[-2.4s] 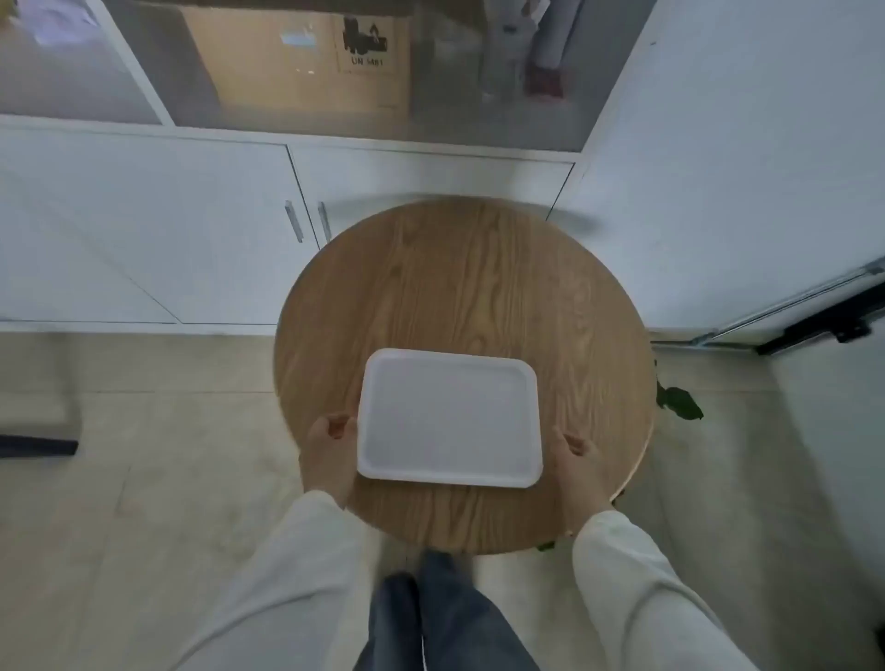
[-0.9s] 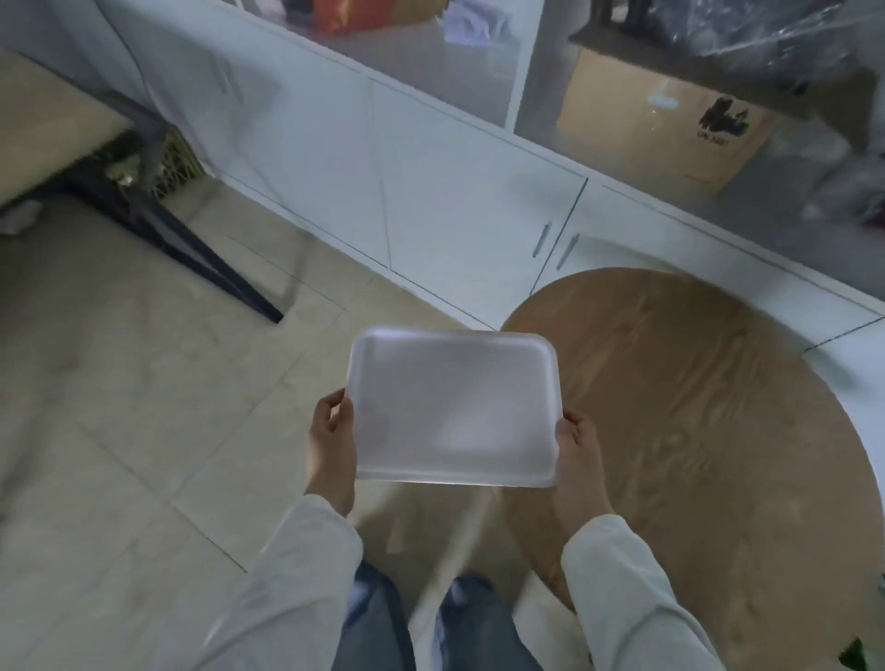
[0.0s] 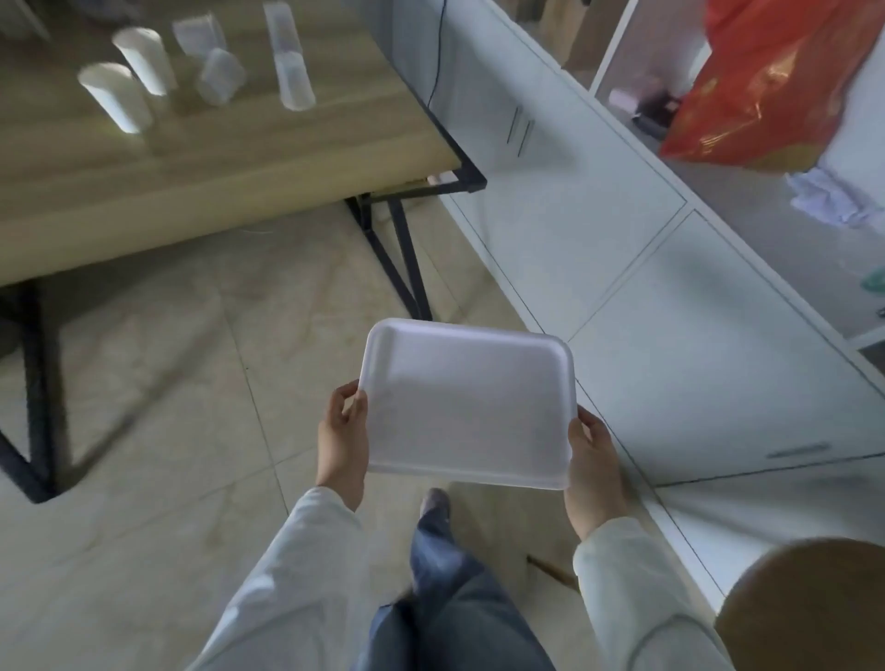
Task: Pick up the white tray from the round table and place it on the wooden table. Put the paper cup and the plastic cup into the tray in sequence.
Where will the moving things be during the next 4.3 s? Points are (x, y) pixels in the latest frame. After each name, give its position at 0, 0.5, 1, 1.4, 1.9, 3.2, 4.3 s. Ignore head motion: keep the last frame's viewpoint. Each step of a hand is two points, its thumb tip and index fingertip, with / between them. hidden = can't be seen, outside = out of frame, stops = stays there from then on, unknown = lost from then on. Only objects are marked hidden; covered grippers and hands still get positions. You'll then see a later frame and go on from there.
white tray: (467, 404) (405, 267) (281, 185) (185, 170) (97, 136) outside (22, 52)
white paper cup: (147, 61) (147, 61) (147, 61) (147, 61) (147, 61) (147, 61) outside
left hand: (359, 390)/(370, 383) (306, 270)/(314, 266) (172, 189)/(181, 189) (64, 175)/(76, 174) outside outside outside
right hand: (571, 421)/(563, 403) (493, 263)/(484, 253) (361, 168)/(357, 172) (272, 153)/(273, 158) (185, 109)/(185, 108) (85, 11)/(94, 12) outside

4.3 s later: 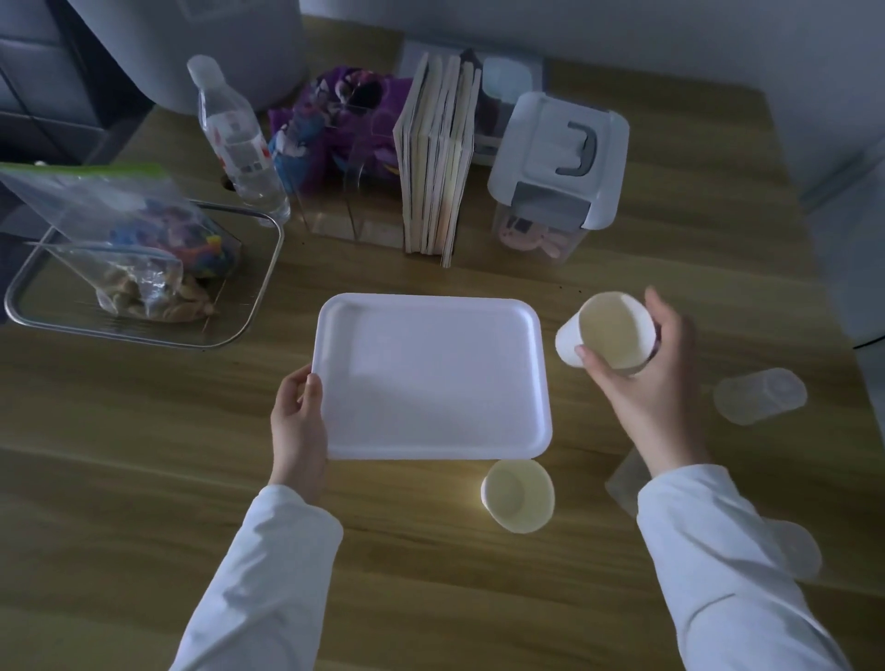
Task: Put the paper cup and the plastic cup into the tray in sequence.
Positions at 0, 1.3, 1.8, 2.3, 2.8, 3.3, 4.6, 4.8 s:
white tray: (430, 376) (401, 447) (326, 465) (373, 491) (451, 563) (453, 582) (499, 487) (511, 494)
white paper cup: (607, 333) (319, 369) (232, 397) (298, 414) (402, 477) (410, 498) hidden hidden
white paper cup: (517, 495) (517, 495) (517, 493) (574, 446) (393, 474) (406, 490) (412, 420) (426, 423)
clear plastic cup: (626, 483) (626, 483) (626, 483) (626, 483) (626, 483) (626, 483) (646, 472) (699, 456)
left hand: (311, 372)/(322, 365) (253, 442)/(268, 427) (180, 473)/(194, 457) (231, 486)/(248, 471) (335, 510)/(351, 502) (336, 518)/(351, 518) (385, 494)/(392, 481) (390, 495)/(403, 486)
right hand: (574, 351)/(644, 289) (579, 405)/(635, 357) (499, 535)/(544, 454) (542, 485)/(609, 400) (375, 529)/(432, 390) (395, 557)/(457, 422) (645, 460)/(640, 480) (692, 449)/(697, 449)

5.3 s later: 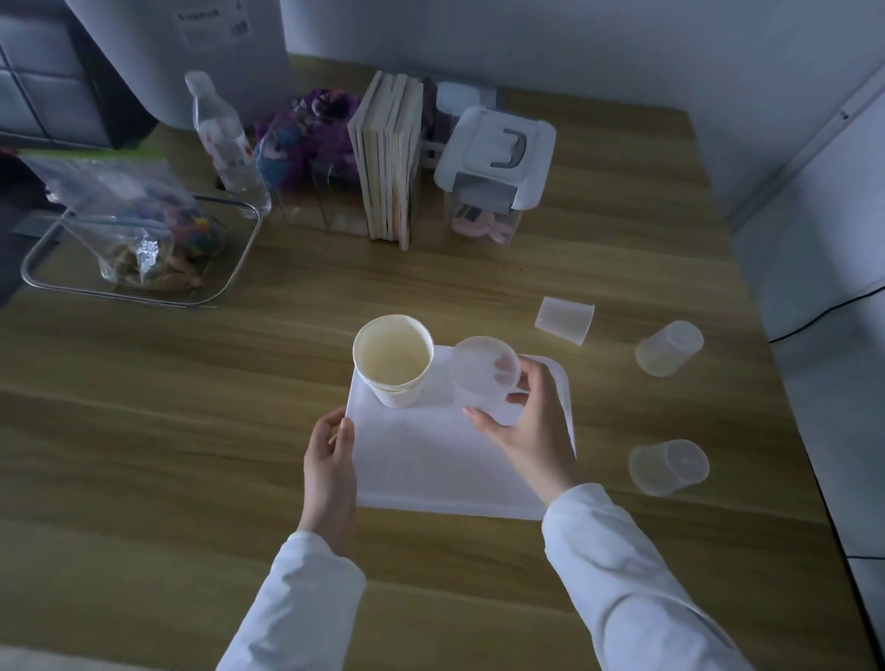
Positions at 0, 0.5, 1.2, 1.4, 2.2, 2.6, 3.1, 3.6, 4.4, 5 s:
white tray: (456, 434) (454, 438) (448, 388) (453, 372) (460, 370) (463, 400) (459, 433) (475, 448) (543, 444) (564, 444)
white paper cup: (394, 358) (397, 358) (385, 324) (394, 310) (402, 306) (412, 329) (404, 351) (421, 361) (482, 376) (506, 371)
clear plastic cup: (484, 374) (468, 371) (449, 334) (455, 319) (463, 316) (464, 345) (468, 392) hidden hidden hidden
clear plastic cup: (564, 320) (564, 320) (564, 320) (566, 319) (566, 276) (516, 319) (483, 350) (495, 382) (529, 384) (552, 382)
clear plastic cup: (668, 466) (668, 466) (668, 466) (668, 466) (668, 466) (668, 466) (668, 466) (674, 466) (683, 465) (736, 418)
left hand: (348, 415)/(359, 408) (347, 413)/(359, 406) (350, 375)/(359, 368) (361, 359)/(370, 353) (365, 357)/(374, 350) (362, 384)/(373, 376) (352, 405)/(366, 398) (369, 409)/(381, 409) (445, 432)/(452, 424) (465, 427)/(469, 417)
right hand: (464, 410)/(500, 363) (452, 405)/(485, 350) (569, 349)/(602, 306) (569, 341)/(591, 292) (561, 295)/(585, 248) (498, 341)/(519, 263) (459, 377)/(482, 285) (591, 416)/(657, 356) (677, 476)/(690, 436) (747, 440)/(735, 436)

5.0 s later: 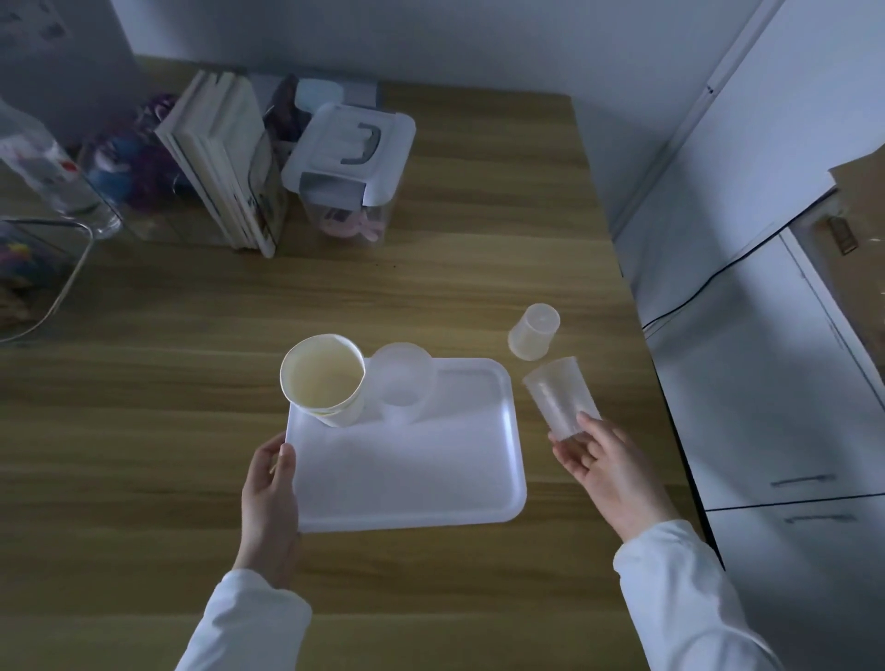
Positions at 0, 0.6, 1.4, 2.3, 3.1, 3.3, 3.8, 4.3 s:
white tray: (405, 444) (391, 456) (398, 443) (400, 394) (398, 412) (396, 418) (398, 433) (397, 430)
white paper cup: (325, 378) (316, 386) (322, 378) (325, 342) (323, 349) (320, 355) (315, 367) (309, 365)
clear plastic cup: (401, 380) (391, 391) (396, 382) (393, 346) (395, 354) (395, 360) (391, 370) (389, 366)
clear plastic cup: (561, 397) (508, 397) (475, 389) (464, 349) (470, 361) (470, 366) (470, 396) hidden
clear plastic cup: (534, 332) (534, 332) (534, 332) (533, 324) (555, 338) (550, 324) (486, 346) (475, 366)
left hand: (289, 442)/(299, 430) (271, 450)/(282, 437) (281, 438)/(295, 426) (298, 391)/(311, 381) (288, 406)/(301, 395) (283, 413)/(295, 403) (277, 429)/(293, 418) (276, 429)/(288, 419)
right hand: (572, 417)/(566, 414) (474, 441)/(506, 403) (458, 434)/(488, 375) (538, 335)/(544, 300) (533, 356)/(532, 344) (519, 352)/(531, 319) (453, 391)/(489, 331) (516, 394)/(526, 369)

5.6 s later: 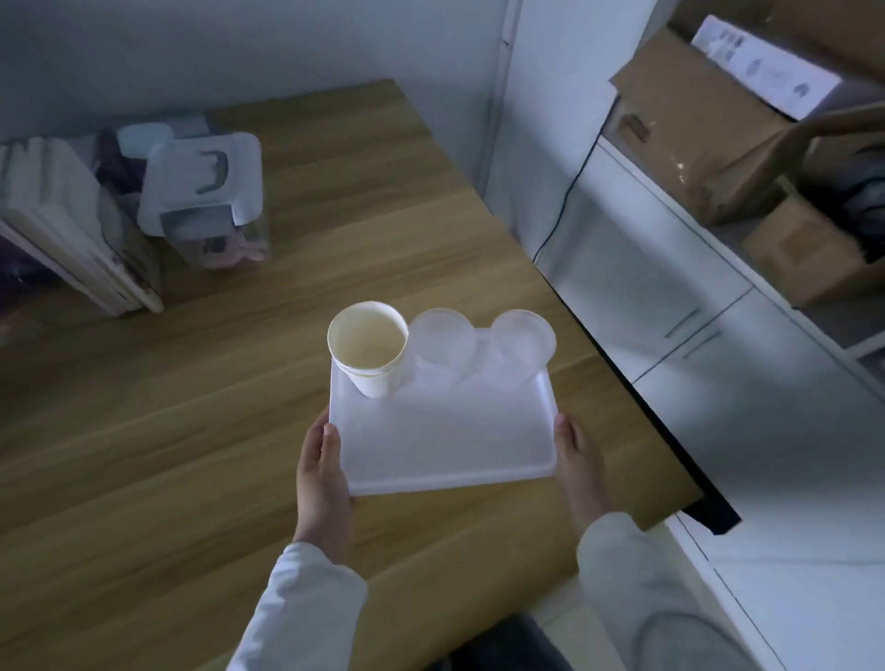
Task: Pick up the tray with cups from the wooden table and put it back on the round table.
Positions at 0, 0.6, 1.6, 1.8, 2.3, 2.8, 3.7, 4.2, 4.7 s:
white tray: (444, 412) (658, 557) outside hidden hidden hidden hidden outside hidden
white paper cup: (369, 347) (605, 427) outside hidden hidden hidden outside outside outside
clear plastic cup: (442, 346) (690, 483) hidden hidden hidden hidden hidden outside hidden
clear plastic cup: (519, 347) (806, 559) hidden hidden hidden hidden hidden hidden hidden
left hand: (333, 422)/(343, 399) (539, 486)/(558, 484) outside outside unknown
right hand: (556, 412)/(539, 436) (805, 665)/(753, 639) unknown

